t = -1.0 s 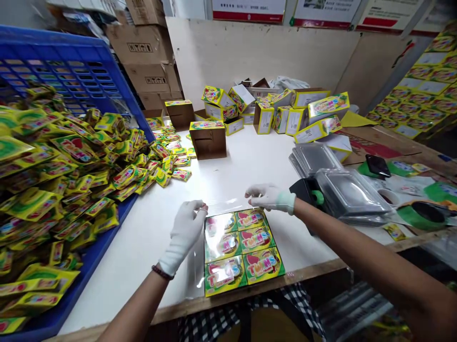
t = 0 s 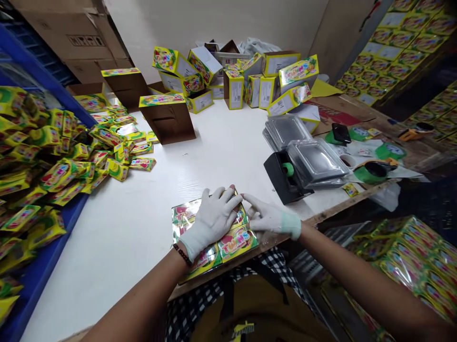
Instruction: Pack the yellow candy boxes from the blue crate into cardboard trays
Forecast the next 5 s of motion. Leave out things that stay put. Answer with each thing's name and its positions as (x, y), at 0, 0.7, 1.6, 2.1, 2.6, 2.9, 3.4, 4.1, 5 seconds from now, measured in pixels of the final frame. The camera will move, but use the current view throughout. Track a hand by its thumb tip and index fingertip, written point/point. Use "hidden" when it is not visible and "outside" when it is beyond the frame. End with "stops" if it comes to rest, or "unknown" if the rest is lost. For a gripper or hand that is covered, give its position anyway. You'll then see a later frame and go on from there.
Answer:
filled tray of candy boxes: (214, 237) (214, 237) (214, 237) (214, 237) (214, 237) (212, 226) (228, 193) stops
clear plastic lid: (214, 236) (213, 231) (213, 231) (213, 231) (213, 231) (212, 224) (228, 191) (228, 187) (226, 191)
left hand: (237, 209)/(240, 201) (241, 214)/(241, 202) (243, 215)/(243, 199) (249, 227)/(243, 203) (238, 216)/(247, 206) (200, 270)/(219, 257) (232, 224)/(239, 214) (225, 222)/(232, 221) (237, 226)/(239, 218)
right hand: (248, 228)/(238, 197) (312, 185)/(308, 187) (308, 200)/(309, 205) (250, 208)/(253, 211) (243, 213)/(241, 212) (260, 214)/(259, 209) unknown

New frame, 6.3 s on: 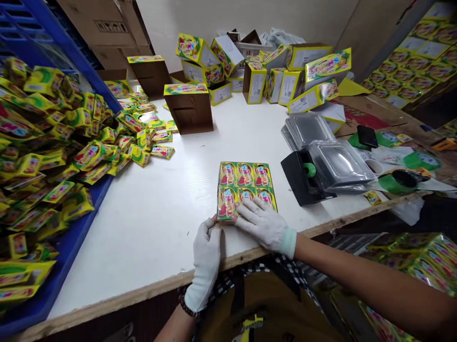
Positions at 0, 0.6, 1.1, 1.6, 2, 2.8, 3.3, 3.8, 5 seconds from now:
filled tray of candy boxes: (246, 190) (246, 188) (252, 181) (252, 178) (252, 179) (252, 178) (248, 184) (250, 182) (250, 180)
clear plastic lid: (246, 188) (246, 187) (252, 179) (252, 176) (252, 177) (252, 176) (248, 181) (250, 180) (250, 178)
right hand: (244, 234)/(231, 219) (311, 199)/(302, 193) (328, 187)/(326, 190) (324, 197)/(324, 204) (293, 209)/(291, 214) (267, 202)/(271, 210) (274, 186)/(278, 173) (259, 210)/(253, 195) (257, 211)/(248, 206)

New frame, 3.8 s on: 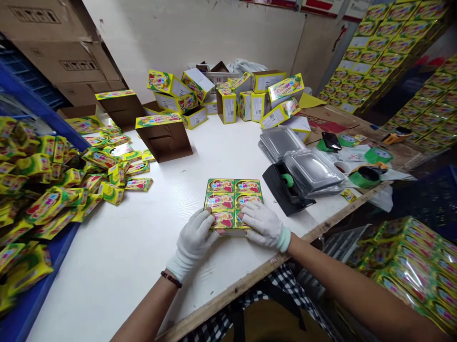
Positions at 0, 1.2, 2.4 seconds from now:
filled tray of candy boxes: (233, 203) (233, 201) (238, 192)
clear plastic lid: (233, 201) (233, 199) (238, 190)
left hand: (218, 228)/(217, 216) (214, 235)/(220, 232) (234, 216)/(238, 215)
right hand: (247, 233)/(238, 218) (245, 233)/(235, 230) (313, 209)/(312, 214)

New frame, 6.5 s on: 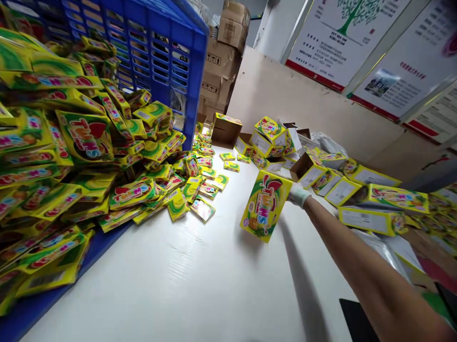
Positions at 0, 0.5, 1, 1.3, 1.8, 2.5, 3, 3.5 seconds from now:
open cardboard tray: (266, 205) (264, 258) outside outside stops
blue crate of candy boxes: (89, 138) (89, 138) outside outside hidden hidden hidden hidden
right hand: (275, 187)/(275, 184) (228, 186)/(225, 160) outside outside (261, 155)/(274, 109) (258, 272)/(252, 259) outside outside

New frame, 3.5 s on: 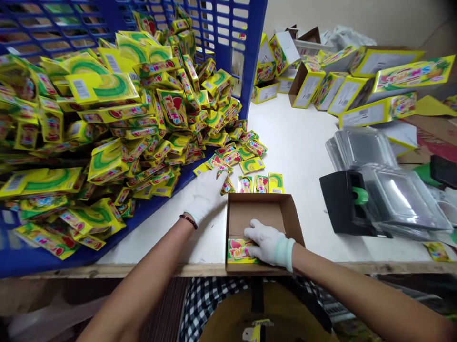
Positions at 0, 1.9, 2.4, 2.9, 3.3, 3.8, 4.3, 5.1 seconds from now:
yellow candy box: hidden (226, 203) (249, 209) (239, 208) (236, 208) (243, 206) stops
yellow candy box: (203, 170) (203, 170) (203, 170) (203, 170) (206, 170) (270, 208) (270, 250) (279, 247)
yellow candy box: hidden (219, 165) (219, 165) (219, 165) (219, 165) (219, 165) (242, 180) (271, 194)
left hand: (228, 190)/(227, 173) (222, 216)/(210, 194) (236, 223)/(238, 200) (274, 262)/(259, 252) (208, 179)/(199, 165) (233, 201)/(238, 200) (246, 183)/(237, 167) (260, 179)/(258, 177)
right hand: (247, 251)/(248, 243) (251, 228)/(244, 223) (263, 205)/(257, 199) (252, 208)/(246, 202) (250, 213)/(242, 210) (269, 215)/(267, 212) (277, 255)/(264, 239) (281, 196)/(274, 192)

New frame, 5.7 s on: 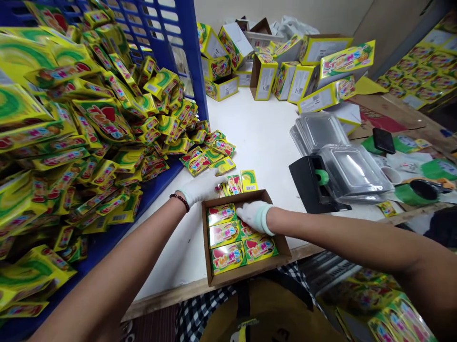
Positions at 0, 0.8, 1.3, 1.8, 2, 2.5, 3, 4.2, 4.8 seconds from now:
yellow candy box: (223, 189) (229, 179) (243, 209) (242, 207) (247, 207) stops
yellow candy box: (234, 185) (234, 185) (234, 185) (234, 185) (234, 185) (230, 183) (226, 180) stops
yellow candy box: (248, 181) (248, 181) (248, 181) (248, 181) (248, 181) (251, 165) (249, 173) (220, 171) (220, 171)
yellow candy box: (199, 164) (199, 164) (199, 164) (199, 164) (199, 164) (199, 164) (199, 164) (198, 161) (208, 155)
left hand: (220, 195)/(226, 184) (237, 204)/(228, 197) (256, 258)/(249, 238) (253, 245)/(247, 227) (235, 195)/(232, 202) (232, 187)/(222, 176) (222, 190)/(219, 179) (199, 169)/(191, 159) (210, 149)/(212, 148)
right hand: (253, 227)/(243, 217) (238, 180)/(232, 178) (246, 205)/(247, 207) (247, 216)/(246, 216) (252, 177)/(244, 177) (251, 175)/(246, 161) (262, 174)/(247, 164) (226, 154)/(228, 143) (225, 154)/(221, 136)

